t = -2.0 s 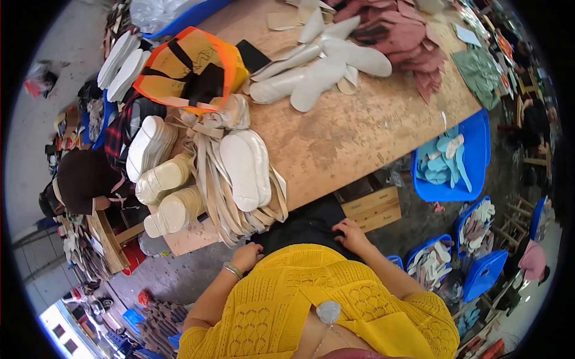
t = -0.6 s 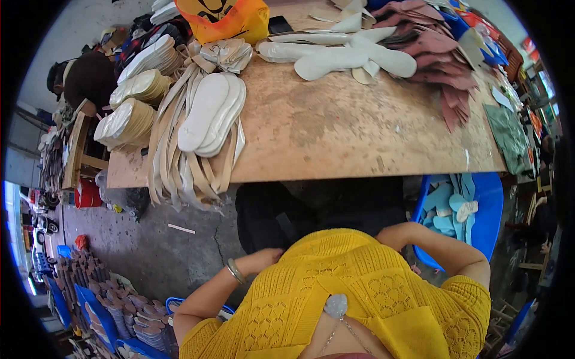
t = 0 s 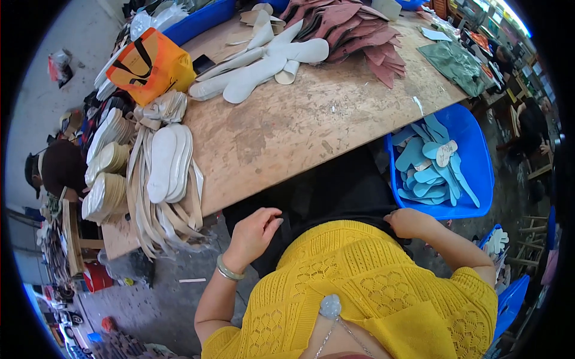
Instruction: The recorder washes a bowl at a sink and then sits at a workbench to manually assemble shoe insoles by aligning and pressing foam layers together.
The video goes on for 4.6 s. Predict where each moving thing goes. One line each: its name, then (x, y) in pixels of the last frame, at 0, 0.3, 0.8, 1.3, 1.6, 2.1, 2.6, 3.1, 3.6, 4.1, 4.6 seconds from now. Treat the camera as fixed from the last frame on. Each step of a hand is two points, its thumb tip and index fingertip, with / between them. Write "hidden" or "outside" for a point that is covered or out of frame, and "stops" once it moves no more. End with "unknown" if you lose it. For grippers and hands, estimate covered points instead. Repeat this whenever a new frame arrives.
white insole with beige back: (254, 78) (254, 78) (250, 79) (303, 91) (336, 131) (354, 116) stops
blue foam insole with printed backing: (446, 153) (446, 153) (446, 153) (446, 153) (446, 153) (445, 156) (449, 151) (476, 122) (364, 68) (383, 102) (385, 100)
blue foam insole with printed backing: (432, 150) (432, 150) (432, 150) (432, 150) (432, 150) (432, 150) (436, 152) (453, 126) (316, 94) (329, 108) (345, 96)
left hand: (280, 222)/(278, 215) (255, 127)/(249, 117) (231, 99)/(225, 100) (251, 126)/(245, 115) (271, 166)/(261, 149) (314, 176)/(314, 163) (312, 174)/(313, 161) (328, 168)/(326, 153) (322, 129)/(322, 123) (327, 129)/(330, 127) (350, 131)/(352, 129)
right hand: (397, 225)/(387, 221) (338, 155)/(334, 149) (280, 62)/(276, 56) (338, 84)/(329, 79) (353, 125)/(347, 115) (436, 158)/(445, 165) (446, 161)/(450, 160) (467, 148)/(470, 139) (386, 107)/(372, 91) (377, 77)/(376, 78) (364, 138)/(352, 124)

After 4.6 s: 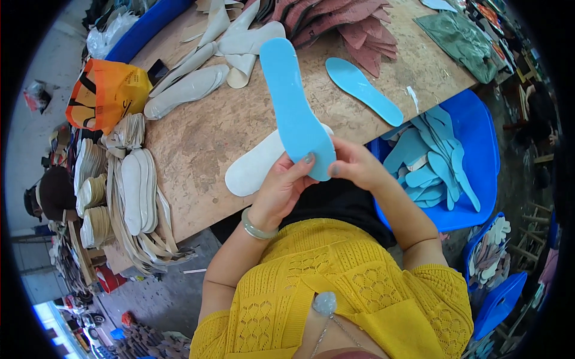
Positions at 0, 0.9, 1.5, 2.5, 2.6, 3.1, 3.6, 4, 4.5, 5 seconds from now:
white insole with beige back: (265, 160) (265, 160) (265, 160) (265, 160) (265, 160) (265, 160) (265, 160) (265, 160) (268, 143) (256, 148)
blue foam insole with printed backing: (296, 109) (327, 134) (291, 180) (268, 156) (271, 153) (289, 149) (290, 149) (272, 164) (258, 136) (242, 103)
left hand: (306, 155)/(314, 146) (299, 175)/(309, 171) (267, 209)/(269, 195) (253, 188)/(223, 164) (267, 179)/(242, 150) (273, 172)/(260, 149) (285, 175)/(279, 151) (305, 182)/(301, 158) (253, 127)/(246, 106) (246, 134)/(242, 118)
right hand: (325, 162)/(311, 141) (389, 113)/(358, 102) (342, 153)/(330, 146) (326, 124)/(316, 120) (324, 125)/(315, 121) (325, 137)/(326, 108) (322, 139)/(321, 115) (328, 172)/(311, 159) (267, 116)/(267, 104) (253, 116)/(247, 115)

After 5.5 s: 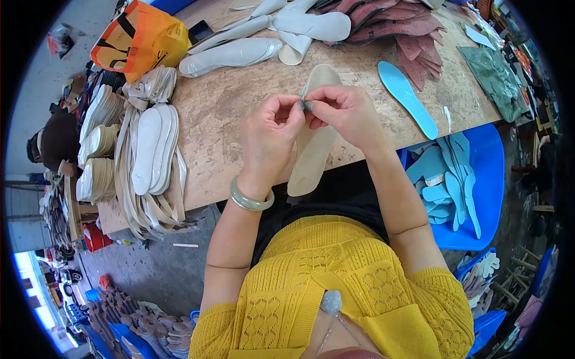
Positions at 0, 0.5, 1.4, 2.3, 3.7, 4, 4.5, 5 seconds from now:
white insole with beige back: (314, 136) (313, 141) (269, 122) (207, 147) stops
white insole with beige back: hidden hidden (292, 140) (327, 138) (318, 164) stops
left hand: (296, 106)/(298, 103) (297, 113)/(296, 110) (257, 99)/(262, 97) (300, 188)/(306, 162) (288, 193)/(282, 170) (275, 192)/(268, 174) (272, 190)/(267, 177) (269, 188)/(264, 178)
right hand: (312, 105)/(305, 105) (310, 111)/(305, 108) (296, 105)/(297, 109) (377, 134)/(382, 118) (364, 118)/(355, 109) (365, 119)/(358, 110) (362, 123)/(352, 113) (359, 124)/(351, 116)

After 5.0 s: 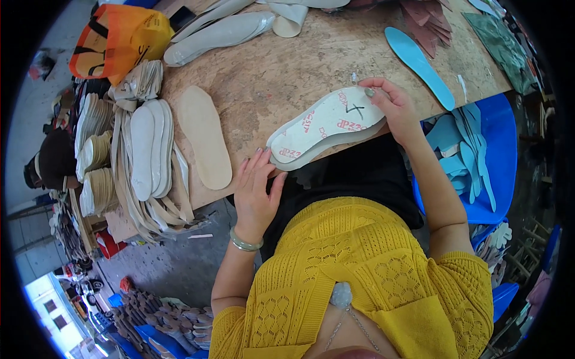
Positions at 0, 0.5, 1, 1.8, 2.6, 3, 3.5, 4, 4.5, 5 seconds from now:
white insole with beige back: (329, 144) (329, 144) (329, 144) (360, 115) (202, 141) (202, 150) stops
blue foam insole with backing marked 4: (327, 121) (336, 118) (338, 116) (362, 112) hidden hidden hidden hidden hidden hidden
glossy white insole: (219, 36) (219, 36) (219, 36) (219, 36) (219, 36) (219, 36) (219, 36) (223, 32) (280, 50) (315, 64)
left hand: (281, 175)/(274, 164) (329, 143)/(322, 112) (324, 142)/(323, 114) (329, 142)/(331, 123) (195, 144)/(181, 131) (286, 142)/(273, 112) (235, 114)/(220, 95) (231, 46)/(226, 29) (289, 55)/(283, 51) (312, 75)/(315, 77)
right hand: (372, 96)/(363, 88) (368, 101)/(364, 86) (368, 109)/(377, 86) (397, 119)/(402, 89) (421, 99)/(428, 82) (464, 114)/(474, 114) (455, 105)/(464, 110) (464, 109)/(466, 107) (484, 114)/(484, 104) (332, 77)/(331, 60)

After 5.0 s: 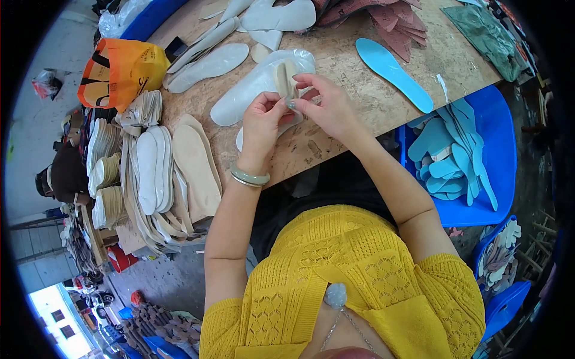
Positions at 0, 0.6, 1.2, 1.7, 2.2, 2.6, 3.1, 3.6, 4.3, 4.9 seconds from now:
glossy white insole: (285, 87) (270, 90) (311, 101) (327, 146) (315, 135) (314, 138) (306, 143) (306, 143) (294, 151) (297, 154)
left hand: (285, 98)/(289, 99) (272, 112)/(266, 101) (305, 115)/(308, 94) (308, 110)/(303, 100) (294, 114)/(294, 94) (297, 125)/(296, 102) (289, 121)/(291, 110) (289, 125)/(292, 116) (275, 133)/(273, 119) (277, 134)/(276, 119)
right hand: (300, 98)/(299, 81) (293, 106)/(292, 91) (317, 96)/(312, 99) (342, 105)/(340, 99) (311, 112)/(304, 105) (309, 108)/(301, 107) (302, 116)/(295, 114) (302, 112)/(299, 113) (286, 119)/(280, 117) (287, 120)/(282, 122)

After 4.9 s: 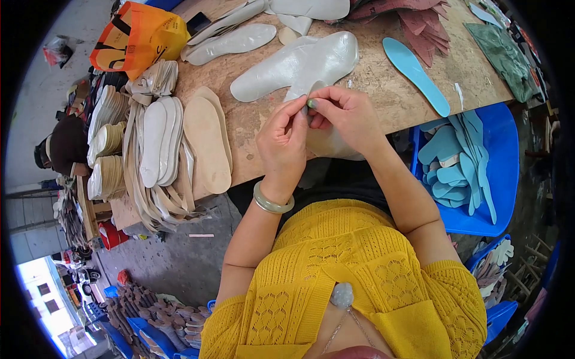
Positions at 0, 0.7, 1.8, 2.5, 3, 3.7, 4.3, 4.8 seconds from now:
glossy white insole: (323, 135) (323, 135) (329, 117) (324, 98) (318, 90) (312, 116) (302, 102) (245, 87)
clear plastic film: hidden hidden hidden hidden hidden hidden (331, 80) (306, 155)
left hand: (304, 113)/(305, 98) (302, 111)/(304, 98) (307, 108)/(307, 90) (283, 118)/(273, 98) (277, 107)/(266, 90) (292, 105)/(286, 91) (273, 101)/(279, 92) (207, 54)/(210, 47)
right hand: (316, 101)/(309, 102) (314, 102)/(308, 102) (336, 86)/(331, 75) (364, 76)/(370, 55) (312, 134)/(303, 117) (297, 98)/(296, 99) (351, 67)/(339, 65) (302, 187)/(304, 185)

